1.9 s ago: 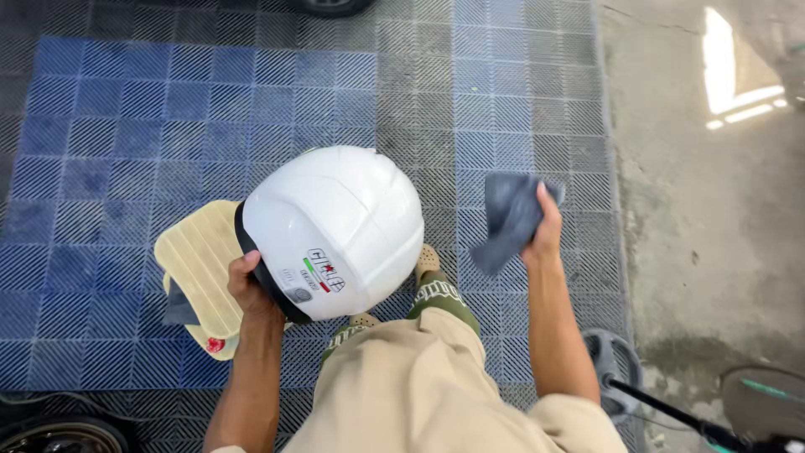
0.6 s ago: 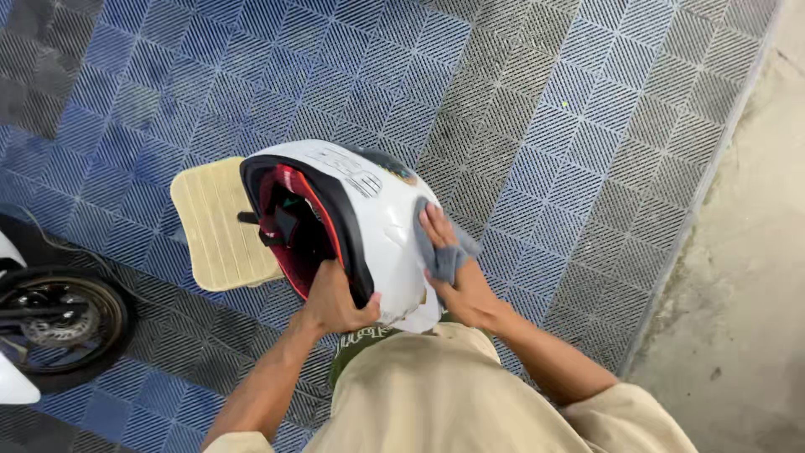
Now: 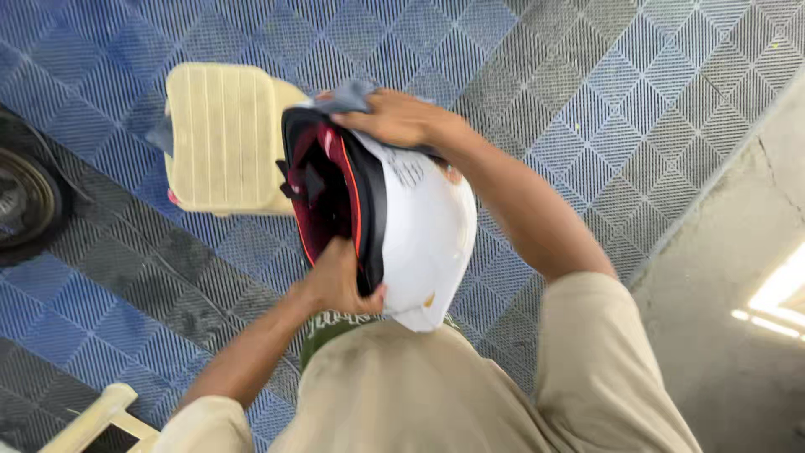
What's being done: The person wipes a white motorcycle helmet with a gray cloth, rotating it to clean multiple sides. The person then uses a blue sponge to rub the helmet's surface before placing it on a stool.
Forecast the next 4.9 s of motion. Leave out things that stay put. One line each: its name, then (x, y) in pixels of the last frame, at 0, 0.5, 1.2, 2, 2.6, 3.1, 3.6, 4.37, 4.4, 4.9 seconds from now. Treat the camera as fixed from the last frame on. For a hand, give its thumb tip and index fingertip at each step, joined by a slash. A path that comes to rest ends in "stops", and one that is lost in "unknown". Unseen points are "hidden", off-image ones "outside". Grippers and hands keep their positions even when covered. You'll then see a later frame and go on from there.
white motorcycle helmet: (381, 214) (367, 187) (404, 192) (378, 194) (356, 198) (344, 208) (355, 256) (351, 242) (351, 234) (358, 198)
gray microfiber cloth: (352, 98) (458, 263) (457, 252) (456, 238) (424, 274) (429, 303) (469, 404) (483, 369) (470, 369) (445, 306)
left hand: (381, 288)/(376, 239) (386, 288)/(389, 241) (286, 139)/(351, 132) (331, 166)/(361, 135) (389, 165)/(434, 163) (402, 198)/(448, 192) (407, 296)/(488, 303) (415, 249)/(491, 283) (411, 238)/(489, 264) (373, 170)/(421, 161)
right hand: (334, 123)/(342, 109) (468, 246)/(455, 226) (473, 201)/(444, 175) (450, 245)/(462, 209) (395, 288)/(430, 237) (404, 305)/(425, 262) (424, 378)/(489, 324) (424, 392)/(537, 335) (417, 376)/(524, 322) (420, 317)/(474, 269)

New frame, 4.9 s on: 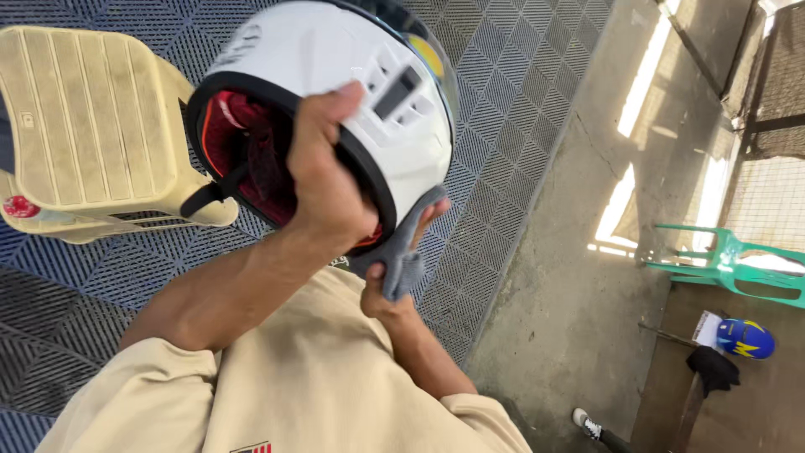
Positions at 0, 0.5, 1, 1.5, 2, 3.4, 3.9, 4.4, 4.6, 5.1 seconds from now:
white motorcycle helmet: (323, 126) (381, 159) (353, 175) (286, 192) (256, 117) (326, 166) (260, 185) (247, 211) (247, 211) (245, 196)
gray microfiber cloth: (402, 249) (388, 198) (378, 160) (369, 131) (323, 250) hidden (362, 149) (311, 91) (348, 120) (136, 68)
left hand: (340, 90)/(381, 83) (333, 255)/(386, 215) (338, 140)/(359, 161) (270, 269)/(284, 222) (273, 112)/(298, 101) (354, 270)/(307, 206) (219, 239)/(199, 194) (249, 319)/(190, 253) (259, 286)/(208, 242) (319, 263)/(266, 198)
right hand: (382, 263)/(421, 210) (441, 123)/(398, 106) (388, 138)/(349, 127) (368, 104)/(343, 111) (308, 261)/(291, 199) (344, 164)/(311, 161) (357, 137)/(335, 129) (296, 80)/(284, 95) (338, 140)/(307, 106) (139, 98)/(122, 80)

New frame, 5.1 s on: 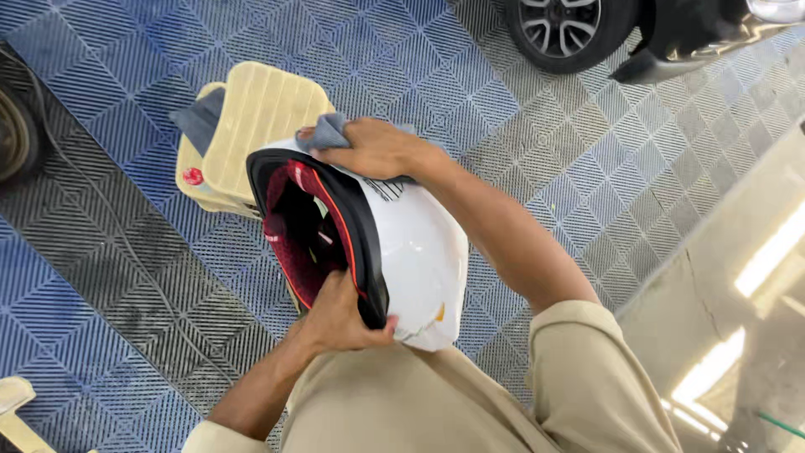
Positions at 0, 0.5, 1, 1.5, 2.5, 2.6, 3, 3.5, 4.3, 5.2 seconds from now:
white motorcycle helmet: (361, 242) (376, 195) (367, 183) (379, 160) (465, 188) (456, 190) (405, 167) (410, 126) (367, 204) (362, 226)
gray microfiber cloth: (331, 132) (457, 287) (451, 191) (502, 187) (575, 184) (558, 177) (516, 199) (465, 229) (495, 205) (457, 202)
left hand: (394, 317)/(376, 249) (409, 235)/(392, 190) (406, 199)/(387, 156) (440, 167)/(419, 124) (483, 192)/(470, 150) (481, 197)/(464, 155) (436, 156)/(415, 133) (382, 190)/(337, 118) (234, 256)/(272, 192) (306, 284)/(304, 266)
right hand: (325, 155)/(317, 135) (439, 315)/(424, 258) (414, 216)/(431, 149) (449, 184)/(459, 119) (584, 172)/(551, 131) (548, 171)/(521, 135) (496, 216)/(500, 170) (511, 187)/(469, 184) (516, 208)/(471, 170) (458, 216)/(434, 183)

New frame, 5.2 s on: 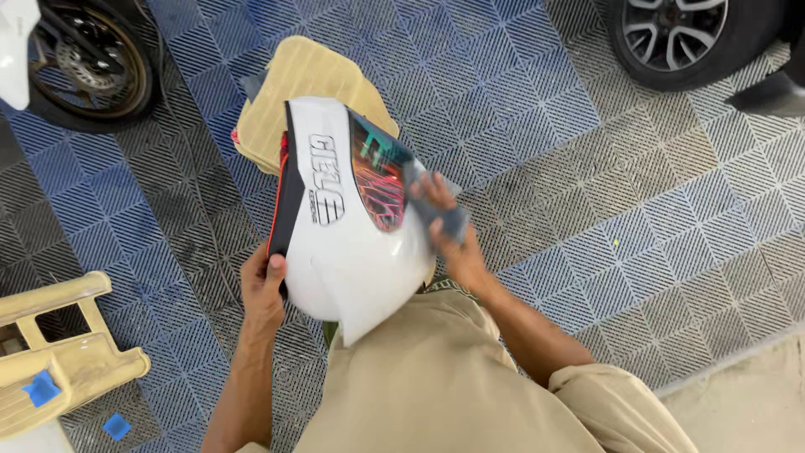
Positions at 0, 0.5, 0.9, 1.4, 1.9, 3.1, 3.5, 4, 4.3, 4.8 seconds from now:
white motorcycle helmet: (352, 216) (332, 200) (302, 192) (300, 171) (313, 197) (287, 192) (285, 207) (337, 212) (315, 201) (291, 187)
gray microfiber cloth: (440, 211) (428, 162) (427, 201) (368, 244) (241, 81) hidden (377, 200) (286, 121) (374, 193) (380, 137)
left hand: (275, 259)/(289, 242) (236, 270)/(252, 239) (199, 258)/(227, 225) (276, 247)/(270, 242) (282, 241)/(285, 248) (274, 277)/(214, 202) (298, 254)/(240, 200) (345, 240)/(308, 196) (331, 187)/(309, 165) (292, 194)/(263, 147)
right hand: (433, 226)/(424, 187) (425, 138)/(400, 155) (417, 218)/(418, 169) (341, 276)/(340, 211) (234, 107)/(255, 80) (372, 144)/(341, 149) (368, 220)/(357, 170) (275, 137)/(307, 123) (366, 237)/(321, 188) (366, 142)/(351, 107)

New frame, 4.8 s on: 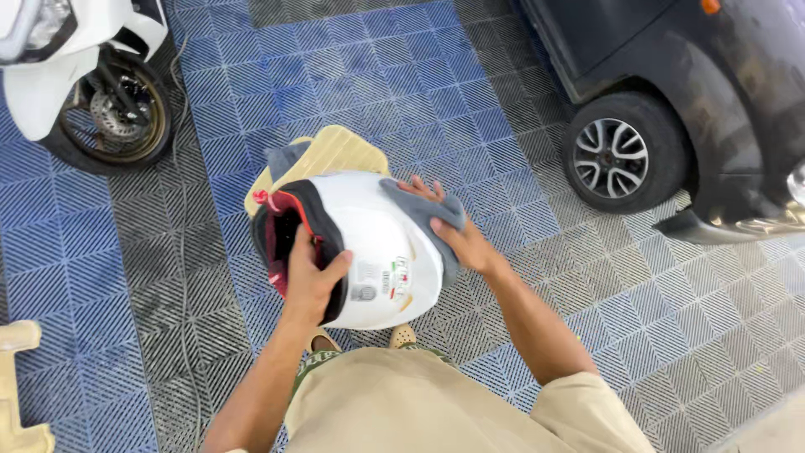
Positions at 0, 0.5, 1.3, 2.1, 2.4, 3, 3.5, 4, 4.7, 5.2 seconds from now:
white motorcycle helmet: (352, 250) (385, 235) (377, 260) (388, 268) (414, 265) (306, 252) (273, 261) (269, 253) (293, 282) (245, 261)
gray microfiber cloth: (434, 220) (483, 225) (423, 190) (469, 245) (452, 251) (405, 269) (361, 231) (328, 349) (380, 202) (341, 259)
left hand: (355, 256)/(333, 214) (330, 246)/(316, 189) (388, 319)/(375, 245) (398, 281)/(387, 224) (362, 272)/(356, 227) (293, 276)/(303, 236) (283, 286)/(283, 243) (238, 272)/(257, 239) (212, 345)/(224, 281) (175, 320)/(186, 255)
right hand: (427, 222)/(409, 194) (484, 228)/(464, 203) (410, 198)/(393, 167) (466, 245)/(453, 226) (443, 234)/(411, 231) (398, 263)/(403, 217) (328, 269)/(316, 214) (307, 373)/(291, 314) (375, 204)/(363, 189) (324, 302)/(325, 239)

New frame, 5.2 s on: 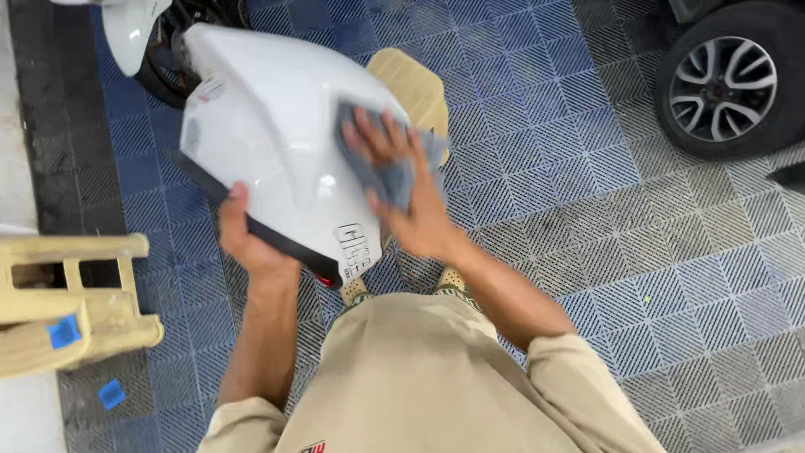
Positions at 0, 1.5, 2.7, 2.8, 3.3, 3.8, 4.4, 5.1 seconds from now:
white motorcycle helmet: (296, 148) (345, 219) (303, 138) (315, 139) (328, 172) (306, 183) (236, 235) (280, 214)
gray microfiber cloth: (387, 154) (477, 174) (439, 235) (434, 246) (438, 186) (353, 197) (453, 162) (530, 208)
left hand: (233, 191)/(244, 141) (211, 246)/(254, 221) (231, 243)/(242, 205) (250, 245)/(227, 207) (289, 256)/(270, 210) (311, 257)/(289, 219) (226, 261)/(219, 244) (249, 232)/(249, 217)
right hand: (369, 196)/(372, 132) (482, 172)/(455, 157) (434, 233)/(421, 206) (438, 255)/(447, 197) (418, 203)/(413, 149) (351, 237)/(317, 184) (524, 116)/(491, 98) (556, 201)/(544, 199)

